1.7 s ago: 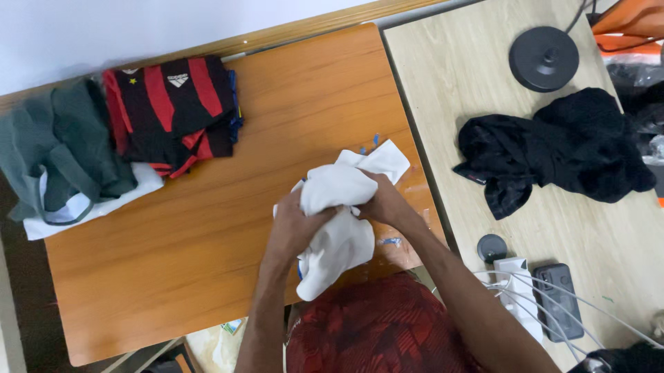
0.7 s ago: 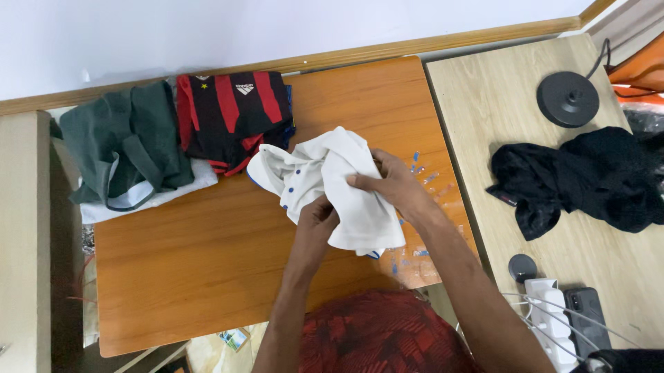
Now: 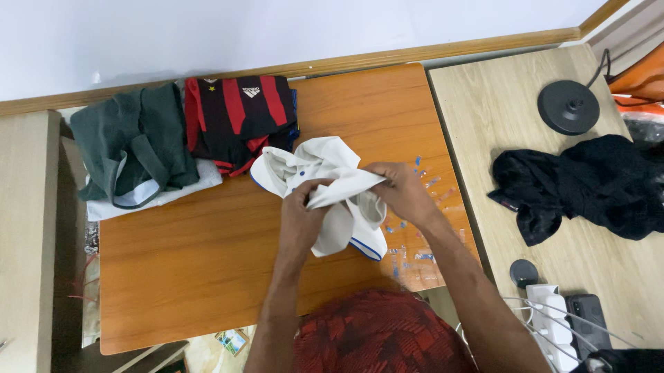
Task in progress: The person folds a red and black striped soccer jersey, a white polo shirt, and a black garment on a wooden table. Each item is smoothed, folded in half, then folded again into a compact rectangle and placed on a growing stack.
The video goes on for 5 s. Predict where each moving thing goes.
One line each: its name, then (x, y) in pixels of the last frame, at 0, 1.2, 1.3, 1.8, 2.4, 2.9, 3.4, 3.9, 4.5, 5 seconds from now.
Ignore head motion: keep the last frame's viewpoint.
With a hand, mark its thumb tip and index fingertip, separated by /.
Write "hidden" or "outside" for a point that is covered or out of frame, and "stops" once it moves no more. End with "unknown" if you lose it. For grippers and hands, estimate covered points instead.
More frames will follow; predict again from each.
white polo shirt with blue trim: (330, 193) (329, 198) (327, 192) (338, 192) (332, 189) (356, 185) (322, 170) (319, 174) (321, 219) (319, 218)
left hand: (336, 196)/(330, 181) (313, 206)/(303, 197) (343, 209)/(331, 200) (327, 217)/(327, 209) (341, 207)/(335, 185) (290, 209)/(286, 196) (170, 166)/(176, 167) (176, 168)/(166, 152) (291, 305)/(279, 239) (262, 257)/(267, 245)
right hand: (368, 186)/(358, 177) (372, 203)/(374, 165) (354, 228)/(343, 173) (386, 164)/(380, 165) (363, 202)/(349, 185) (448, 162)/(438, 150) (453, 136)/(460, 119) (474, 137)/(469, 126) (412, 209)/(414, 194) (380, 248)/(357, 200)

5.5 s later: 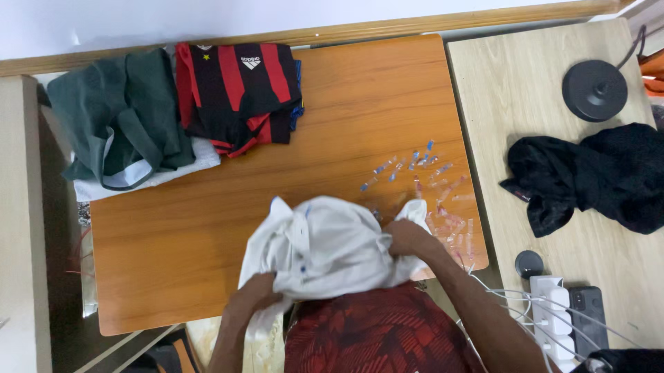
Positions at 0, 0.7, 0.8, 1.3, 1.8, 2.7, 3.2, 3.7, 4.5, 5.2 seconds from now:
white polo shirt with blue trim: (330, 247) (329, 148) (336, 96) (356, 188) (359, 193) (365, 190) (362, 188) (360, 186) stops
left hand: (280, 301)/(277, 281) (220, 149)/(201, 123) (206, 128)/(192, 114) (289, 258)/(300, 243) (309, 245)/(301, 225) (333, 234)/(330, 220) (333, 219)/(328, 216) (330, 214)/(328, 217) (331, 213)/(323, 212) (328, 212)/(324, 211)
right hand: (393, 254)/(388, 242) (455, 112)/(459, 101) (484, 90)/(490, 83) (430, 224)/(425, 210) (375, 223)/(379, 213) (352, 242)/(346, 226) (346, 215)/(351, 207) (344, 207)/(344, 213) (337, 213)/(339, 209) (331, 217)/(336, 207)

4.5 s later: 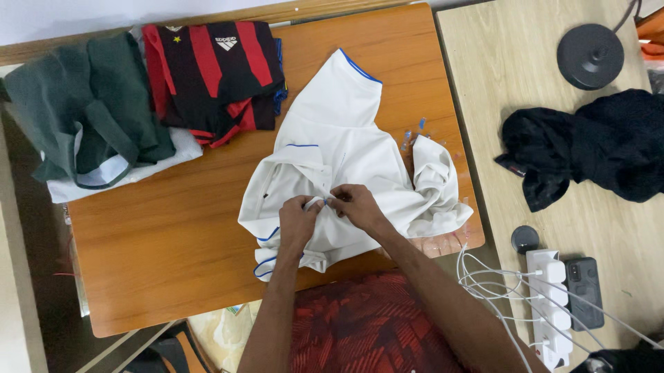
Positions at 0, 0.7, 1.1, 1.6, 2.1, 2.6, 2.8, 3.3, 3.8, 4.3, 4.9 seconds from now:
left hand: (322, 201)/(313, 201) (319, 200)/(315, 199) (317, 202)/(311, 200) (315, 200)/(314, 198) (316, 189)/(320, 201) (320, 189)/(323, 206) (318, 192)/(318, 204) (322, 192)/(321, 207) (316, 190)/(315, 207) (303, 220)/(294, 212) (310, 222)/(300, 218)
right hand: (328, 201)/(331, 196) (322, 206)/(327, 196) (322, 206)/(320, 199) (328, 205)/(325, 197) (325, 207)/(323, 192) (325, 209)/(325, 196) (324, 210)/(324, 199) (325, 211)/(327, 198) (320, 204)/(321, 197) (328, 201)/(333, 196) (325, 184)/(321, 183)

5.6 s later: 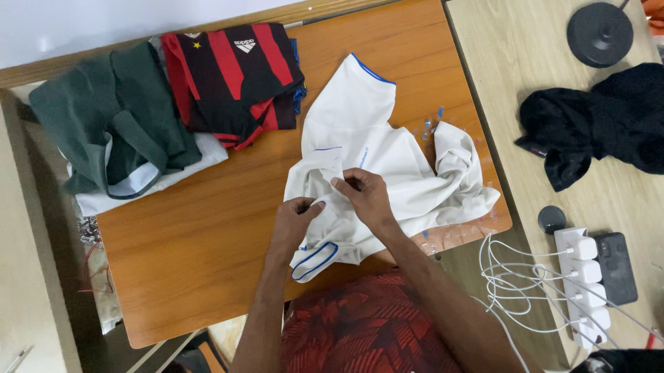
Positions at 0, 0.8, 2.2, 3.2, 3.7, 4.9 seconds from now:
white polo shirt with blue trim: (369, 166) (376, 173) (380, 177) (376, 174) (375, 175) (368, 178)
left hand: (323, 204)/(321, 208) (336, 205)/(332, 207) (341, 214)/(333, 207) (320, 211)/(316, 205) (313, 210)/(313, 206) (302, 198)/(298, 200)
right hand: (334, 181)/(336, 183) (339, 201)/(345, 196) (348, 211)/(346, 200) (339, 199)/(338, 189) (325, 185)/(327, 182) (312, 202)/(314, 193)

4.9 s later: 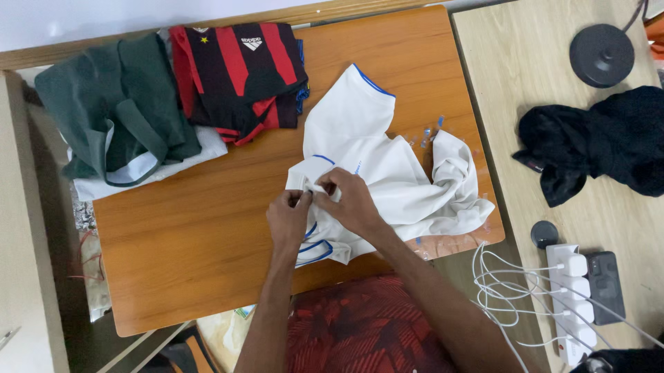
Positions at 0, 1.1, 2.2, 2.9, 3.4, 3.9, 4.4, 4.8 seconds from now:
white polo shirt with blue trim: (373, 178) (372, 178) (373, 180) (370, 181) (366, 175) (354, 177) (349, 182) (356, 182)
left hand: (307, 193)/(303, 195) (309, 200)/(307, 197) (313, 202)/(312, 197) (315, 191)/(319, 195) (303, 192)/(300, 192) (272, 200)/(250, 186) (315, 253)/(297, 227) (322, 219)/(308, 207)
right hand: (317, 196)/(319, 188) (316, 207)/(320, 194) (315, 207)/(316, 194) (319, 199)/(322, 189) (327, 204)/(323, 189) (384, 227)/(390, 169) (426, 208)/(431, 165) (388, 221)/(395, 179)

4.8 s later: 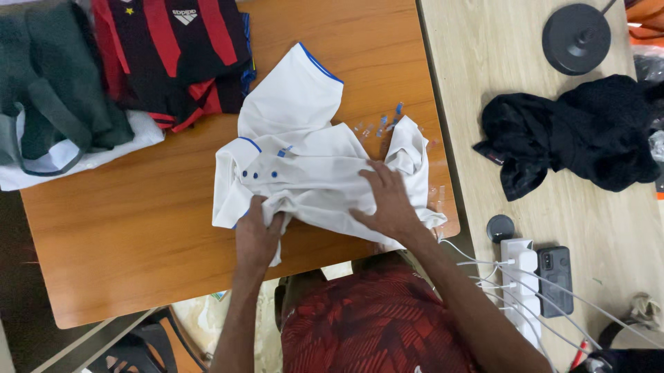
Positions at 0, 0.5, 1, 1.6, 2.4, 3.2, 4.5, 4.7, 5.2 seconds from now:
white polo shirt with blue trim: (320, 174) (308, 161) (277, 158) (281, 173) (317, 202) (330, 300) (324, 186) (322, 185) (322, 177)
left hand: (283, 212)/(269, 199) (233, 176)/(240, 154) (173, 195)/(123, 167) (153, 199)/(141, 178) (213, 249)/(195, 226) (89, 319)/(88, 304) (147, 122)/(142, 108) (175, 118)/(167, 120) (151, 78)/(147, 69)
right hand: (353, 216)/(360, 172) (364, 178)/(357, 155) (422, 142)/(416, 119) (478, 105)/(474, 98) (470, 166)/(467, 152) (534, 194)/(527, 177) (460, 88)/(462, 89) (447, 100)/(454, 98) (452, 86)/(452, 90)

